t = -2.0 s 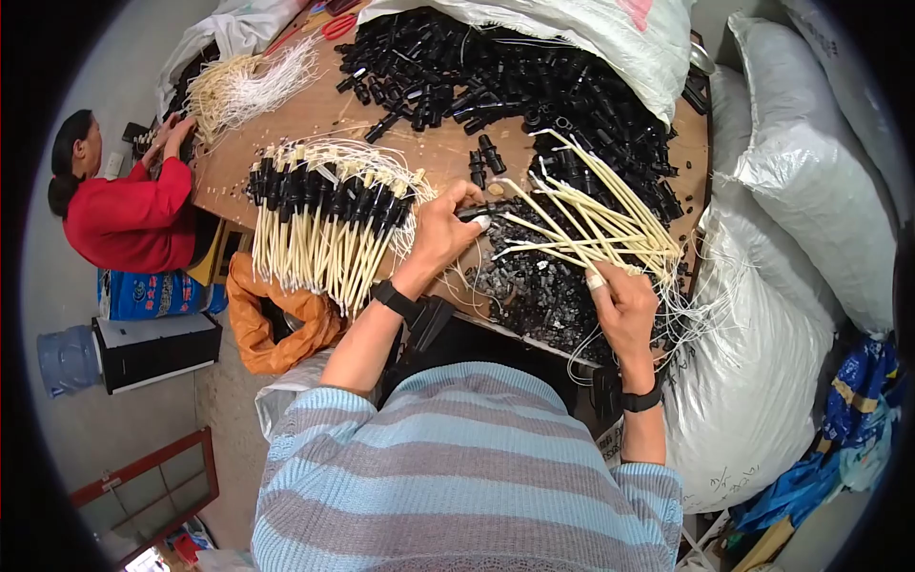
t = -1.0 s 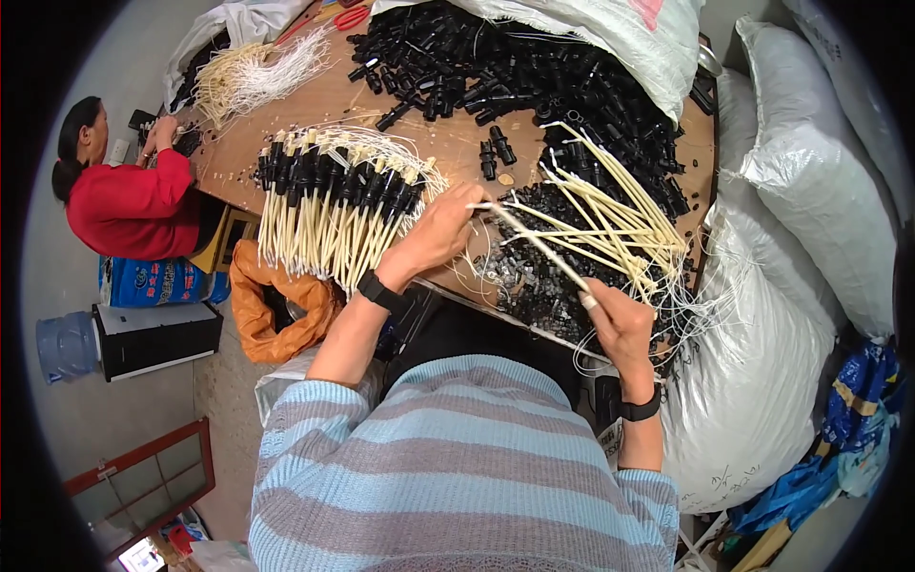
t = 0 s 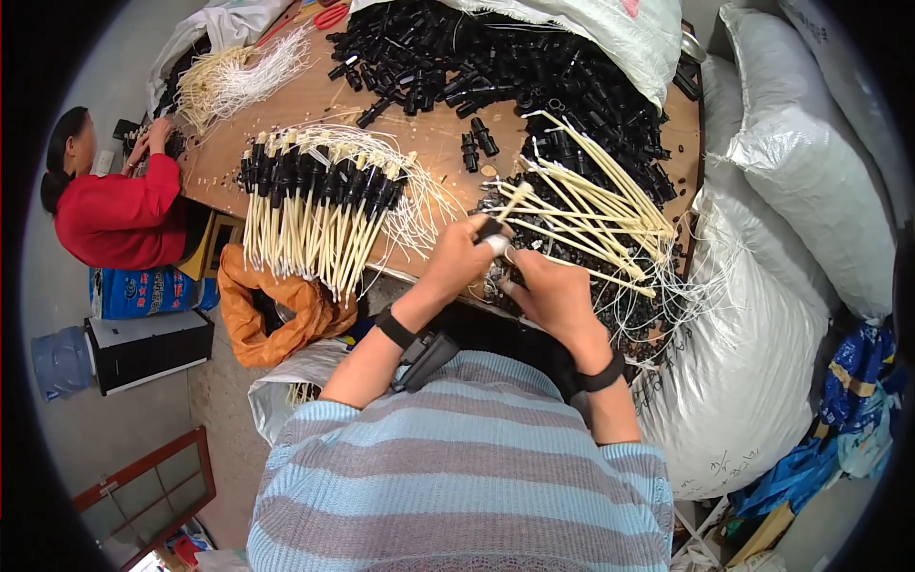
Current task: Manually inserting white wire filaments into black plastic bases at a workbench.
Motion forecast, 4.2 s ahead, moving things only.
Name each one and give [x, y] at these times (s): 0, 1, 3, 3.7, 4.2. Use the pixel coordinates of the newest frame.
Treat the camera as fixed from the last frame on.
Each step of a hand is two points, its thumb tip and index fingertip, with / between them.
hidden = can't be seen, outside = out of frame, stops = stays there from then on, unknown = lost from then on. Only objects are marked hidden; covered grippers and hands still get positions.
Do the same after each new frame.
black plastic base: [488, 232] [500, 264] [511, 262] [497, 251] [502, 265]
cream tube with white wire: [500, 217] [471, 267] [501, 260] [491, 251] [471, 268]
left hand: [499, 241]/[505, 237] [493, 271]/[521, 245] [503, 266]/[522, 255] [488, 246]/[496, 240] [504, 273]/[519, 254]
right hand: [505, 278]/[508, 255] [515, 268]/[514, 258] [523, 267]/[521, 256] [522, 263]/[536, 265] [545, 287]/[529, 256]

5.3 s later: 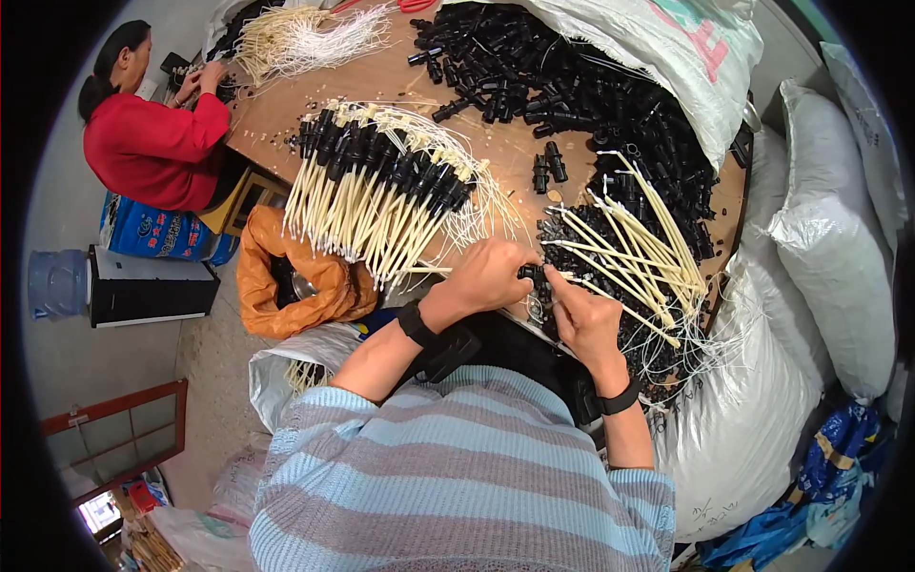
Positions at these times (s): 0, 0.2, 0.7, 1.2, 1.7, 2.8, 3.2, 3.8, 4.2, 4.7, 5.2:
black plastic base: [528, 273] [536, 279] [356, 138] hidden hidden hidden hidden hidden hidden hidden hidden
cream tube with white wire: [493, 272] [493, 273] [335, 172] hidden hidden hidden hidden hidden hidden hidden hidden
black plastic base: [540, 174] [540, 174] [540, 174] [543, 184] [532, 234] [524, 250] [510, 234] [539, 270] [543, 292] [548, 301] [566, 279]
cream tube with white wire: hidden hidden hidden [601, 261] [571, 262] [511, 249] [498, 244] [510, 265] [515, 287] [526, 300] [534, 273]
left hand: [521, 276]/[533, 261] [523, 282]/[535, 272] [366, 145]/[355, 110] [529, 181]/[542, 169] [518, 238]/[545, 222] [536, 268]/[561, 250] [522, 251]/[527, 242] [516, 275]/[544, 259] [529, 294]/[560, 276] [532, 253]/[546, 248] [550, 262]/[566, 258]
right hand: [556, 291]/[551, 272] [544, 283]/[552, 276] [555, 292]/[565, 264] [641, 294]/[645, 292] [595, 295]/[598, 279] [632, 309]/[657, 267] [614, 306]/[612, 304] [569, 291]/[570, 282] [556, 301]/[557, 287] [560, 300]/[559, 291] [577, 287]/[573, 284]

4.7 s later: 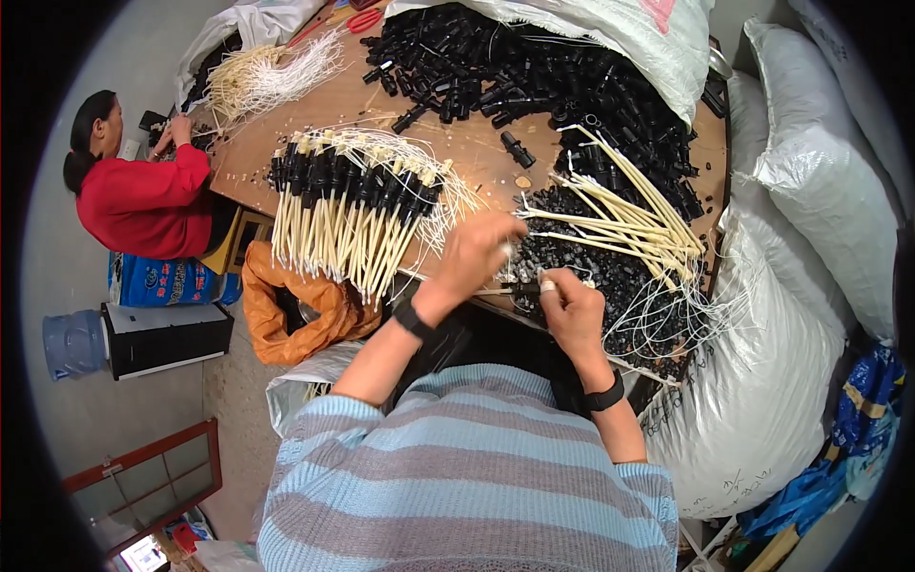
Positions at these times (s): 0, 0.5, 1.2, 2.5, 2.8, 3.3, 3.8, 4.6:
black plastic base: [529, 289] [547, 264] [536, 267] [400, 196] [319, 163] hidden hidden hidden
cream tube with white wire: [508, 292] [515, 263] [517, 266] [393, 250] [309, 202] hidden hidden hidden
black plastic base: [518, 150] [518, 150] [518, 150] [518, 150] [518, 150] [518, 163] [513, 198] [577, 251]
cream tube with white wire: hidden hidden hidden hidden hidden [586, 227] [556, 235] [552, 249]
left hand: [506, 243]/[518, 236] [525, 249]/[540, 242] [525, 266]/[537, 255] [384, 201]/[383, 181] [329, 167]/[313, 141] [512, 165]/[523, 152] [515, 208]/[527, 193] [562, 270]/[592, 259]
right hand: [543, 286]/[540, 277] [561, 270]/[557, 267] [553, 270]/[551, 261] [526, 208]/[527, 173] [511, 256]/[511, 226] [640, 251]/[640, 248] [594, 273]/[589, 256] [596, 263]/[601, 226]

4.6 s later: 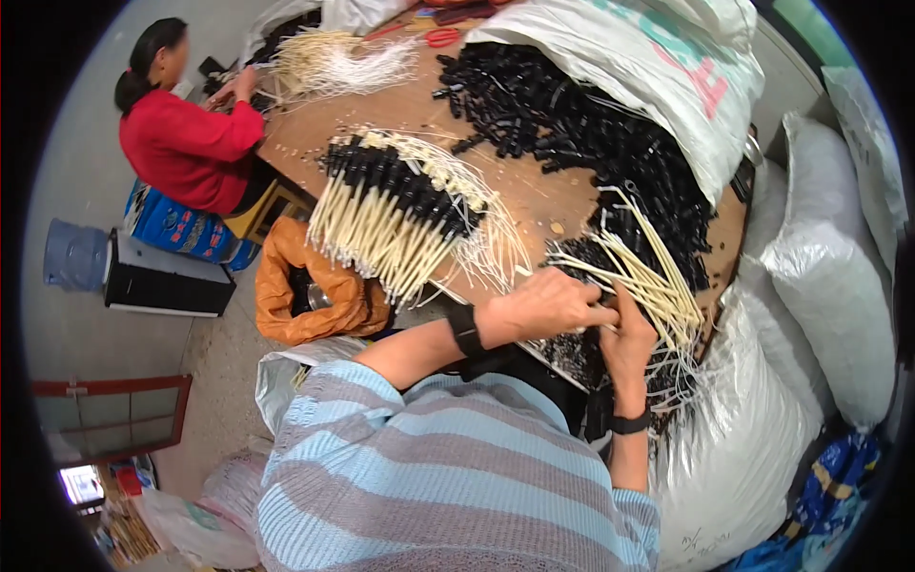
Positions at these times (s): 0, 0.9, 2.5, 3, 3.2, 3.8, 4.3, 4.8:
black plastic base: [595, 299] [568, 280] [558, 310] [579, 295] [575, 297] [576, 310] [559, 305] [427, 188]
cream tube with white wire: [572, 293] [585, 268] [542, 307] [559, 291] [555, 293] [554, 308] [540, 303] [410, 224]
left hand: [577, 313]/[607, 309] [566, 286]/[576, 283] [544, 297]/[561, 291] [565, 289]/[593, 271] [566, 294]/[589, 275] [563, 319]/[584, 302] [554, 312]/[565, 299] [428, 196]/[431, 176]
right hand: [607, 314]/[619, 281] [568, 322]/[577, 309] [569, 322]/[565, 313] [578, 302]/[575, 305] [571, 301]/[567, 299] [606, 311]/[601, 305] [572, 318]/[577, 304] [576, 279]/[585, 260]

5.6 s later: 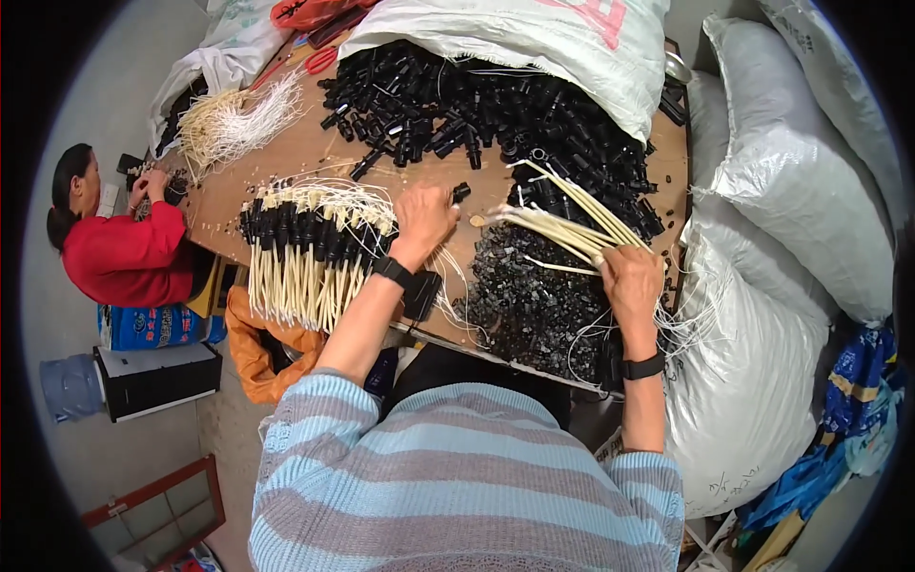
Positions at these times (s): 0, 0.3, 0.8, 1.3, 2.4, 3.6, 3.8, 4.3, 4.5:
black plastic base: [457, 194] [458, 205] [477, 259] [472, 259] [488, 298] [506, 291] [504, 286] [498, 293] [499, 296]
cream tube with white wire: [555, 237] [544, 238] [532, 285] [459, 274] [458, 300] [466, 297] [468, 295] [467, 311] [467, 311]
left hand: [452, 211]/[438, 208] [453, 215]/[458, 200] [473, 270]/[493, 253] [476, 270]/[484, 267] [488, 306]/[500, 293] [500, 288]/[512, 260] [499, 289]/[506, 264] [492, 289]/[497, 276] [496, 294]/[502, 281]
right hand: [602, 260]/[608, 257] [584, 258]/[590, 253] [563, 304]/[564, 296] [522, 312]/[521, 287] [513, 312]/[512, 303] [512, 292]/[509, 299] [514, 289]/[509, 293] [512, 302]/[511, 295] [513, 299]/[512, 295]

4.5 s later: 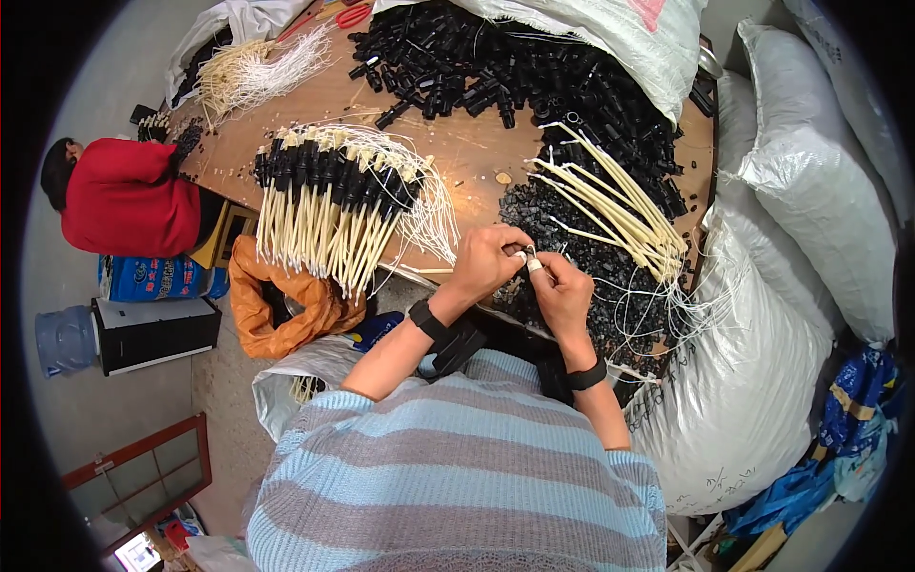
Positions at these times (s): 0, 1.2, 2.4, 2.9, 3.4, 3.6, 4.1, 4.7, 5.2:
black plastic base: [520, 256] [386, 183] hidden hidden hidden hidden hidden hidden hidden
cream tube with white wire: [486, 269] [367, 226] hidden hidden hidden hidden hidden hidden hidden
black plastic base: hidden hidden [495, 168] [497, 193] [558, 278] [485, 210] [511, 226] [517, 257] [518, 272]
cream tube with white wire: hidden hidden [586, 208] [573, 210] [536, 272] [467, 223] [492, 240] [473, 260] [481, 266]
left hand: [517, 254]/[525, 242] [376, 186]/[377, 169] [470, 176]/[495, 164] [492, 205]/[507, 180] [542, 273]/[562, 257] [492, 231]/[493, 216] [520, 248]/[525, 238] [498, 264]/[518, 243] [514, 278]/[538, 249]
right hand: [534, 260]/[534, 256] [565, 248]/[571, 242] [638, 252]/[635, 244] [604, 268]/[607, 259] [573, 274]/[573, 255] [625, 277]/[624, 281] [555, 269]/[550, 248] [548, 268]/[547, 260] [535, 277]/[533, 266]

